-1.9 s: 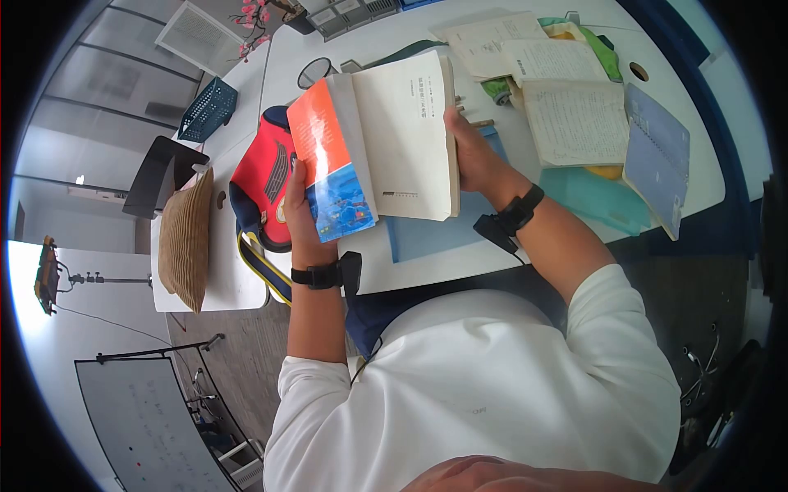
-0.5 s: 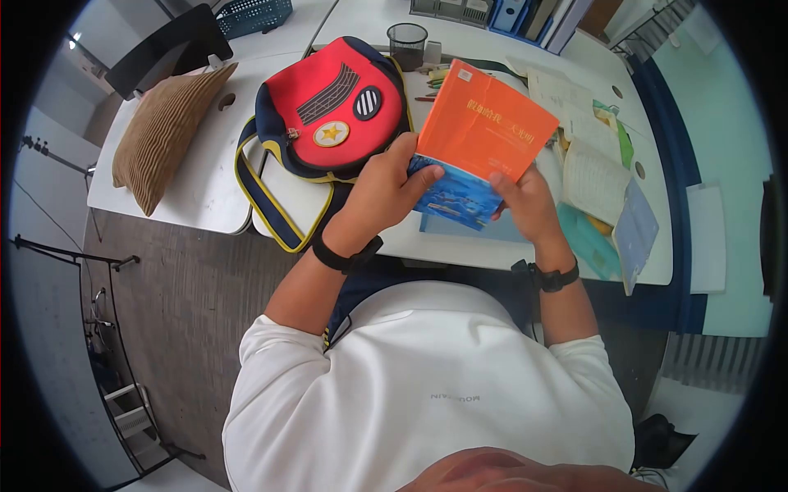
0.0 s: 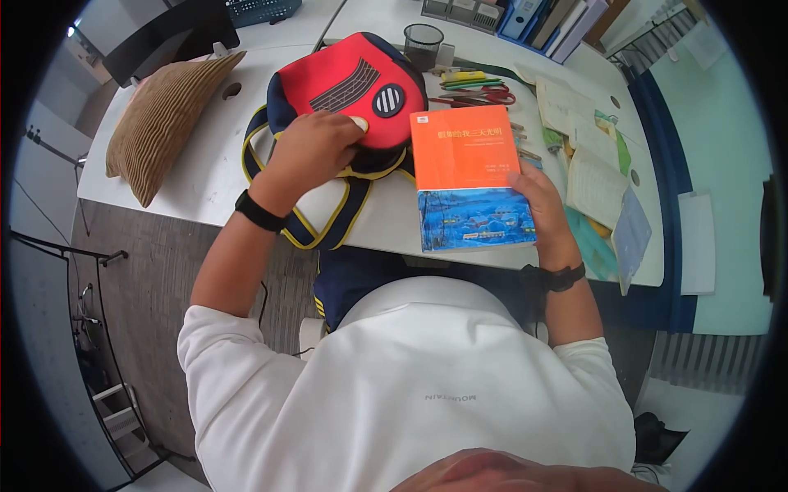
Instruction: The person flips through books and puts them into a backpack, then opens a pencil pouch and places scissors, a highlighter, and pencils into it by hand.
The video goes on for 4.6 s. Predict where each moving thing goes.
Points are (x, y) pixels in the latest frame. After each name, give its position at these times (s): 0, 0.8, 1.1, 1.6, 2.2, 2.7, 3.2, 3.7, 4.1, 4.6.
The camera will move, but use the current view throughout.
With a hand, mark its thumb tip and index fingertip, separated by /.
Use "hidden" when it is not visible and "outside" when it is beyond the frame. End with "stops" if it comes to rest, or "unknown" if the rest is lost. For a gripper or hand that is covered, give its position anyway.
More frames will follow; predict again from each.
orange and blue book: (472, 178) (354, 121) hidden hidden hidden hidden hidden hidden hidden hidden
red and navy backpack: (347, 105) (344, 90) (346, 82) (354, 78) (355, 100) stops
blue mesh pencil pouch: (531, 161) (531, 161) (531, 161) (531, 161) (531, 161) (525, 199) (584, 172) (584, 168) (557, 137) (541, 91)
left hand: (354, 151)/(362, 129) (329, 85)/(331, 77) (338, 94)/(340, 86) (330, 84)/(332, 72) (492, 215)/(503, 189) (475, 177)/(479, 147) (513, 156)/(521, 149) (497, 189)/(508, 178) (493, 184)/(502, 166) (483, 163)/(496, 148)
right hand: (509, 171)/(491, 153) (384, 96)/(372, 95) (344, 88)/(334, 84) (334, 124)/(335, 121) (548, 244)/(548, 237) (562, 251)/(561, 242) (593, 236)/(602, 217) (580, 200)/(584, 189) (569, 201)/(560, 160) (577, 151)/(568, 134)

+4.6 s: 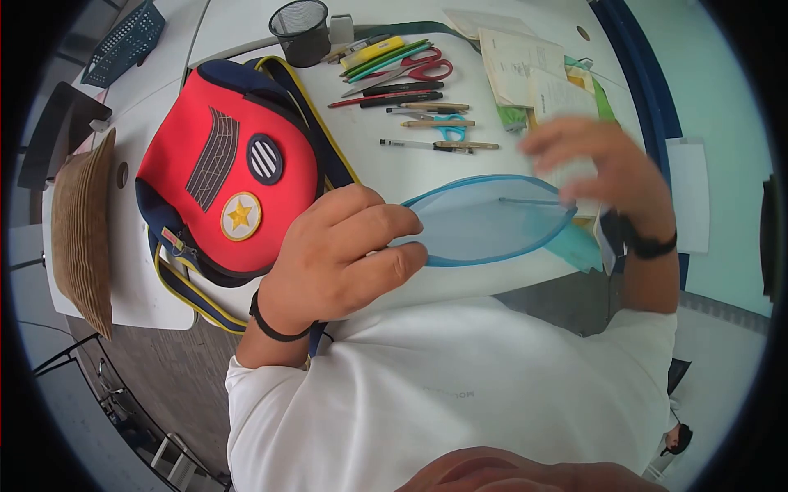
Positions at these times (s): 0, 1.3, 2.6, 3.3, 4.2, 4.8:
blue mesh pencil pouch: (480, 221) (482, 210) (497, 232) (481, 221) (472, 213) (460, 214)
red-handled scissors: (412, 70) (596, 163) (492, 241) (453, 213) (448, 207) (472, 201)
yellow highlighter: (372, 52) (372, 52) (372, 52) (370, 51) (382, 31) (453, 216)
left hand: (401, 258)/(413, 250) (407, 257)/(424, 252) (409, 271)/(432, 273) (399, 248)/(415, 235) (398, 243)/(411, 230) (402, 250)/(425, 240)
right hand: (552, 191)/(538, 158) (660, 154)/(651, 140) (549, 276)/(554, 260) (398, 43)/(390, 40) (412, 44)/(405, 29) (511, 233)/(516, 220)

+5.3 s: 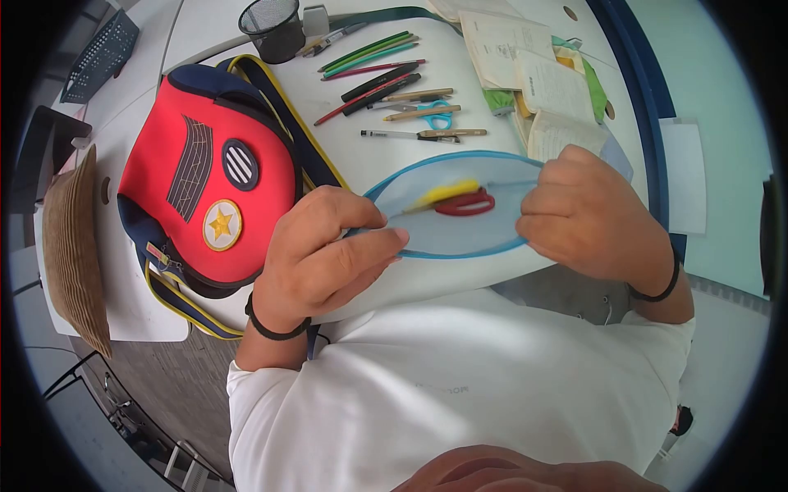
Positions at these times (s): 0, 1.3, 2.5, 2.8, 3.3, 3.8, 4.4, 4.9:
red-handled scissors: (456, 204) (444, 218) (445, 213) (445, 215) (458, 221) (454, 215) (450, 208) (455, 217)
yellow highlighter: (442, 194) (425, 210) (424, 204) (426, 206) (436, 213) (440, 204) (437, 197) (440, 207)
teal pencil: (371, 60) (359, 21) (436, 211) (435, 212) (449, 215) (434, 216) (432, 210) (442, 215)
pink pencil: (374, 69) (374, 69) (374, 69) (378, 58) (514, 187) (420, 211) (410, 210) (425, 210)
gray-beige pencil: hidden (369, 56) (369, 56) (369, 56) (369, 56) (369, 56) (370, 60) (520, 121)
right hand: (531, 247)/(547, 230) (415, 38)/(416, 29) (426, 58)/(424, 55) (442, 49)/(440, 43) (609, 185)/(615, 174) (510, 117)/(523, 106) (422, 48)/(420, 44) (590, 144)/(595, 130)

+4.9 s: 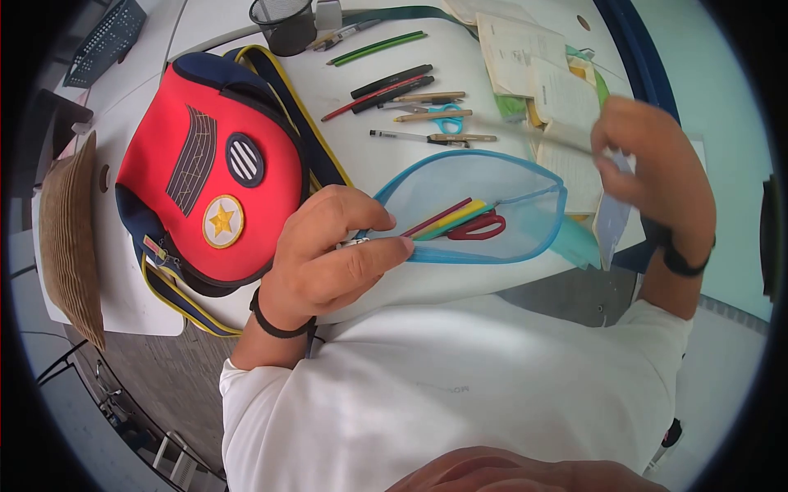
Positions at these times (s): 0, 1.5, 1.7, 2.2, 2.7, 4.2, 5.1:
yellow highlighter: (453, 216) (444, 199) (443, 201) (442, 208) hidden hidden hidden
teal pencil: (454, 224) (447, 209) (446, 211) (447, 219) (442, 223) hidden hidden
pink pencil: (436, 218) (438, 209) (437, 211) (431, 220) (421, 226) (434, 209) hidden
gray-beige pencil: (542, 135) (444, 205) (444, 207) (437, 212) (436, 215) (438, 205) hidden
pair of green pencils: (377, 48) (372, 55) (379, 54) (476, 69) (480, 198) (441, 208) (438, 218)
red pencil: (372, 97) (372, 97) (372, 97) (372, 97) (372, 97) (334, 109) (442, 227)
left hand: (399, 252)/(408, 244) (396, 273)/(408, 255) (396, 272)/(409, 259) (396, 261)/(405, 247) (398, 256)/(409, 246) (399, 266)/(409, 254) (402, 256)/(412, 248)
right hand: (605, 160)/(611, 147) (415, 48)/(412, 43) (421, 59)/(413, 50) (557, 107)/(540, 88) (556, 207)/(538, 187) (344, 107)/(345, 99) (504, 210)/(498, 191)

